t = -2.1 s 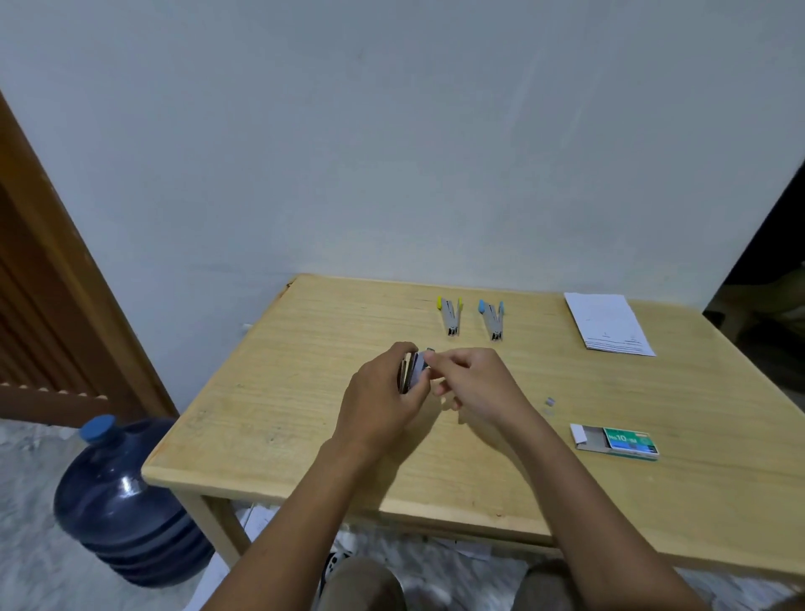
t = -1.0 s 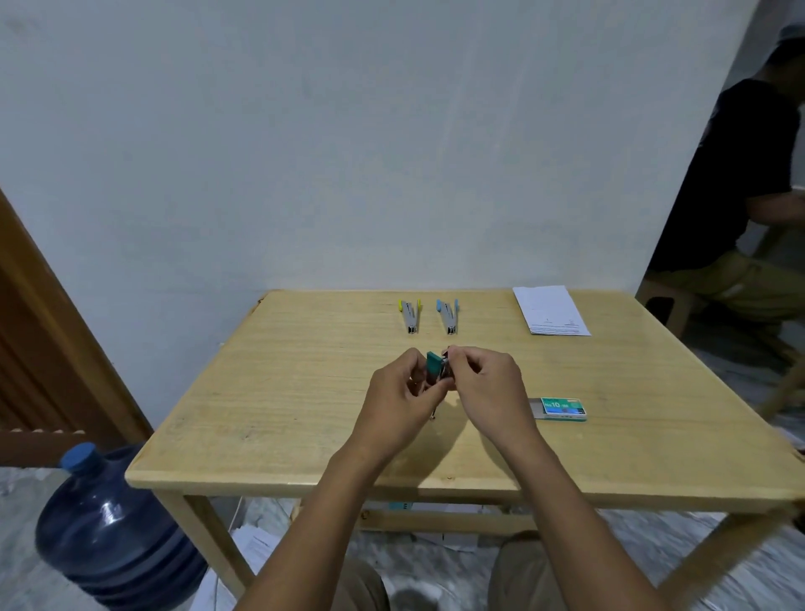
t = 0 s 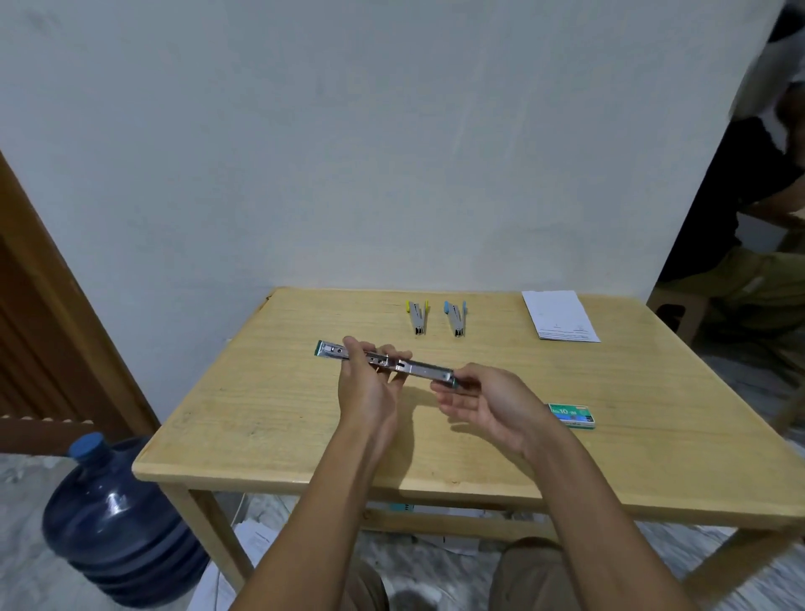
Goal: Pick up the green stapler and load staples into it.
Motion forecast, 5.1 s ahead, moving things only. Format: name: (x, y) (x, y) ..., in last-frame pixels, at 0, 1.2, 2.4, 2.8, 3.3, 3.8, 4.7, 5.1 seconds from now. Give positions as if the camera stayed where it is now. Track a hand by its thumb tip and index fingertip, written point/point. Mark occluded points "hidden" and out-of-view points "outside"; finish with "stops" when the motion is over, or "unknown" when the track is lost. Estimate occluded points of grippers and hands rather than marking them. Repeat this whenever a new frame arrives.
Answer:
green stapler: (387, 363) (407, 416) (397, 418) (400, 418) (397, 420) (403, 424) (413, 387) (419, 420)
left hand: (349, 336)/(377, 346) (408, 357)/(430, 390) (397, 359)/(412, 386) (405, 358)/(412, 401) (405, 359)/(412, 399) (411, 377)/(423, 395) (427, 345)/(441, 366) (422, 371)/(440, 390)
right hand: (454, 375)/(438, 379) (416, 376)/(407, 366) (406, 415)/(404, 405) (414, 370)/(406, 345) (413, 374)/(399, 369) (422, 381)/(405, 381) (474, 378)/(458, 363) (494, 376)/(476, 385)

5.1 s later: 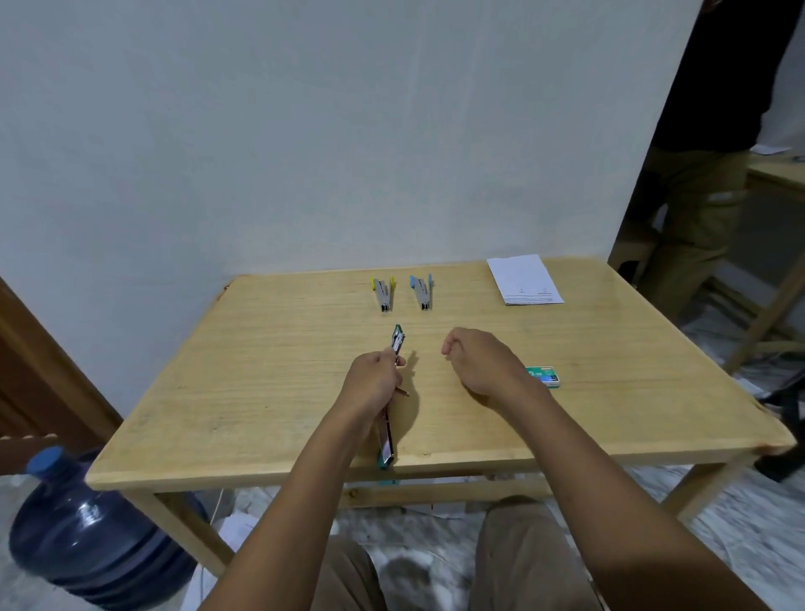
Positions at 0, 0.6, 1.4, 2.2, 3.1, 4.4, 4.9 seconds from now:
green stapler: (389, 397) (412, 363) (389, 402) stops
green and blue staple box: (542, 377) (520, 377) (513, 367) (518, 373) (507, 375) (527, 376) (533, 375)
strip of staples: hidden hidden hidden hidden hidden (537, 354) (494, 357)
left hand: (388, 348)/(408, 365) (410, 367)/(399, 369) (497, 375)/(494, 360) (495, 375)/(490, 359) (496, 376)/(488, 359) (517, 372)/(513, 366) (424, 349)/(397, 336)
right hand: (461, 346)/(445, 356) (520, 362)/(515, 364) (520, 369)/(515, 361) (533, 374)/(526, 371) (507, 349)/(503, 361) (537, 345)/(539, 343) (493, 354)/(502, 354)

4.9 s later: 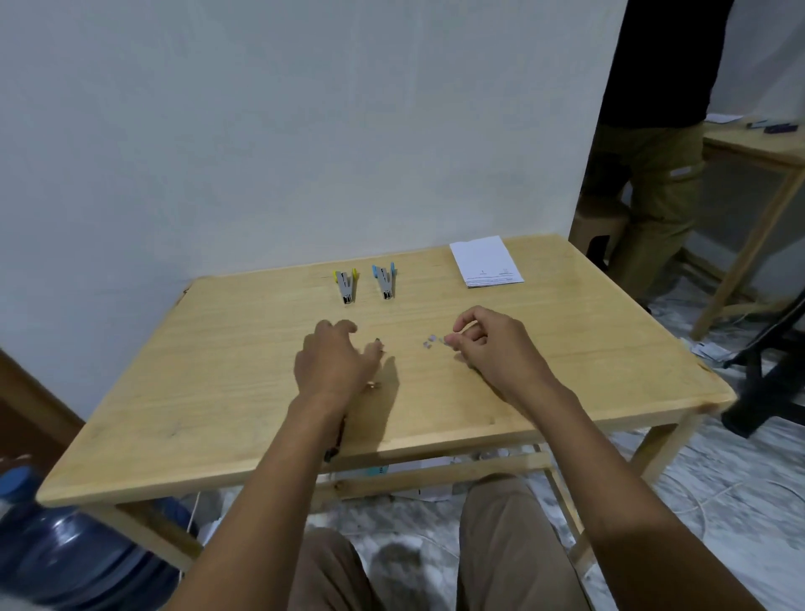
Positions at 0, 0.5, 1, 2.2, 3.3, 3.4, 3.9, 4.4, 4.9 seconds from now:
green stapler: (352, 403) (346, 397) (351, 386) (347, 398) (344, 397) stops
strip of staples: (448, 340) (412, 371) (405, 360) (362, 352) (356, 349) (356, 349) hidden hidden hidden
left hand: (379, 338)/(353, 327) (367, 368)/(359, 384) (348, 344)/(361, 344) (357, 360)/(380, 353) (352, 359)/(376, 354) (352, 358)/(374, 355) (351, 356)/(368, 356) (346, 354)/(364, 359) (349, 353)/(371, 351)
right hand: (447, 338)/(455, 337) (412, 358)/(410, 357) (405, 358)/(405, 362) (362, 354)/(361, 352) (367, 360)/(358, 344) (365, 358)/(359, 343) (360, 346)/(357, 340) (354, 365)/(353, 359) (355, 349)/(353, 353)

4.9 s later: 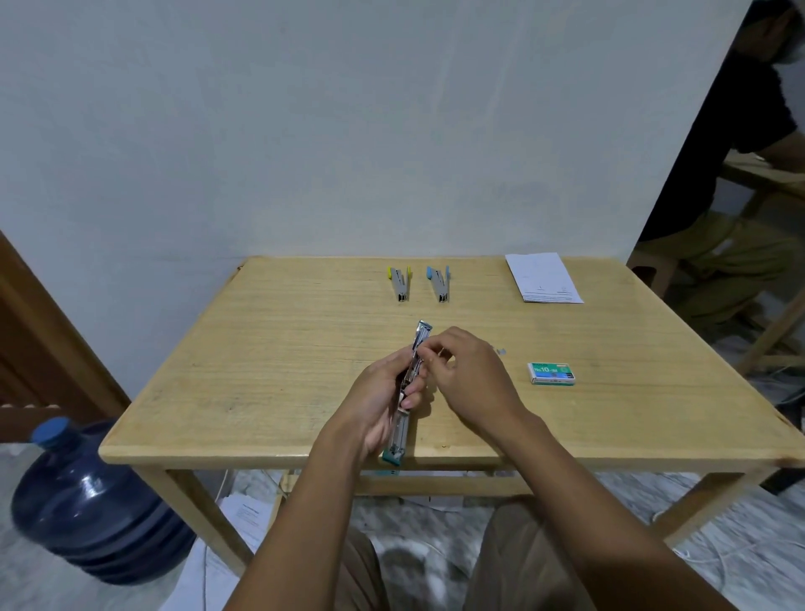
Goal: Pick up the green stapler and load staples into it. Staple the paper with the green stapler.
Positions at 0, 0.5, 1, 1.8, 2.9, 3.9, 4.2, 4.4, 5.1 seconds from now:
green stapler: (405, 393) (404, 387) (400, 382) (420, 351) (429, 355) (596, 327) (615, 307) (610, 309) (604, 309)
white paper sheet: (542, 277) (542, 277) (542, 277) (542, 277) (542, 277) (542, 277) (542, 278) (542, 279) (505, 285)
left hand: (414, 352)/(436, 353) (409, 347)/(429, 346) (390, 345)/(406, 343) (413, 352)/(437, 342) (421, 350)/(440, 351) (527, 274)/(518, 289) (536, 279)/(504, 284) (529, 286)/(510, 284) (491, 293)/(498, 280)
right hand: (422, 349)/(418, 352) (421, 358)/(416, 353) (398, 463)/(396, 399) (435, 331)/(437, 310) (447, 323)/(425, 333) (589, 294)/(584, 293) (610, 277)/(612, 274) (609, 278)/(602, 277) (565, 265)/(553, 280)

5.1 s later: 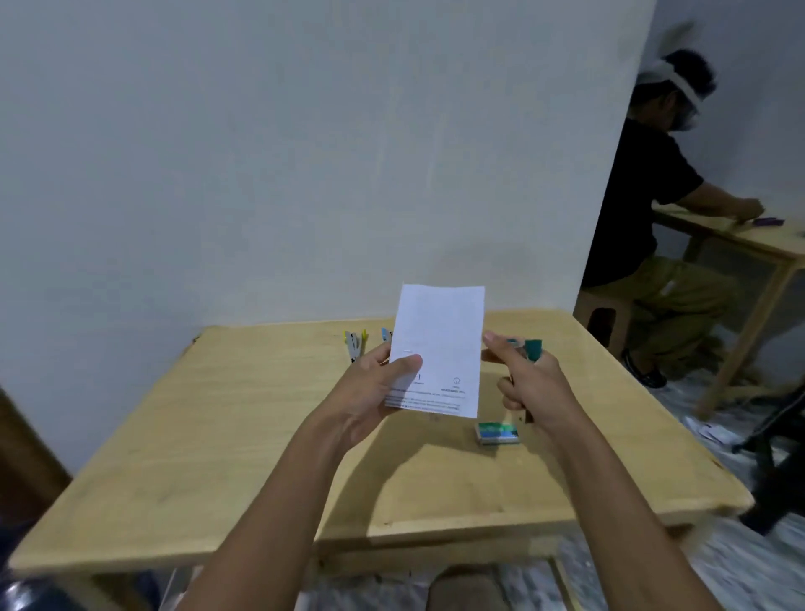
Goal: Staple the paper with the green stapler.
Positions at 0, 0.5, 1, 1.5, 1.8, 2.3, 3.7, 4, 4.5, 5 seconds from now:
green stapler: (528, 369) (476, 393) (445, 389) (438, 398) (437, 391) (425, 399) (404, 432) (402, 434) (400, 436) (443, 408)
white paper sheet: (436, 350) (399, 363) (381, 356) (350, 365) (360, 354) (343, 345) (355, 355) (354, 357) (352, 361) (378, 369)
left hand: (422, 359)/(430, 345) (378, 384)/(388, 368) (352, 344)/(365, 355) (348, 364)/(354, 345) (372, 377)/(382, 374) (366, 374)/(375, 374) (359, 381)/(376, 382) (349, 381)/(372, 380) (347, 383)/(369, 381) (363, 382)/(383, 387)
right hand: (488, 330)/(481, 342) (434, 356)/(435, 369) (400, 361)/(414, 382) (394, 367)/(398, 370) (396, 365)/(397, 376) (383, 365)/(384, 384) (369, 373)/(379, 400) (371, 380)/(373, 400) (369, 371)/(362, 406) (398, 387)/(418, 408)

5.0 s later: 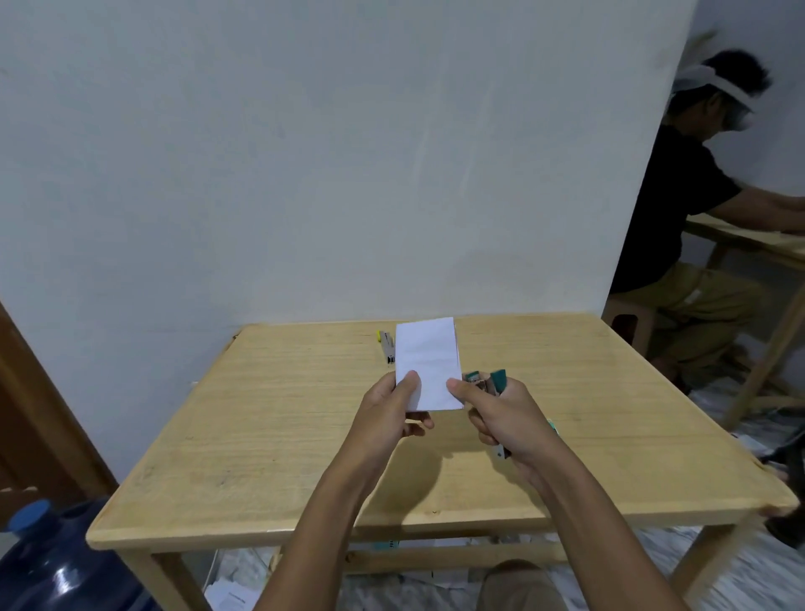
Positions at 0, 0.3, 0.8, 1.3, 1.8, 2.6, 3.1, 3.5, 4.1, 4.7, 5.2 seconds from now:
green stapler: (493, 401) (528, 390) (561, 374) (527, 370) (449, 345) stops
green and blue staple box: (553, 428) (553, 428) (553, 428) (553, 428) (553, 428) (553, 428) (534, 426) (532, 429) (535, 429) (517, 457) (514, 460)
white paper sheet: (429, 363) (448, 351) (494, 344) (502, 344) stops
loose staple bits: hidden (479, 411) (479, 411) (479, 411) (479, 411) (479, 411) (479, 411) (479, 411) (476, 433) (473, 458) (467, 462)
left hand: (414, 375)/(432, 381) (435, 358)/(431, 355) (485, 344)/(472, 340) (421, 345)/(403, 337) (387, 368)/(360, 367) (384, 370)/(359, 370) (462, 395)/(446, 382) (515, 425)/(515, 415) (499, 403)/(497, 408) (489, 455)/(490, 451) (483, 462)/(486, 456)
right hand: (449, 380)/(469, 400) (493, 366)/(494, 387) (540, 354)/(545, 359) (515, 355)/(505, 357) (463, 355)/(457, 355) (484, 348)/(487, 338) (536, 433)/(535, 410) (537, 434)/(533, 412) (539, 435)/(534, 411) (521, 457)/(515, 430) (520, 458)/(510, 435)

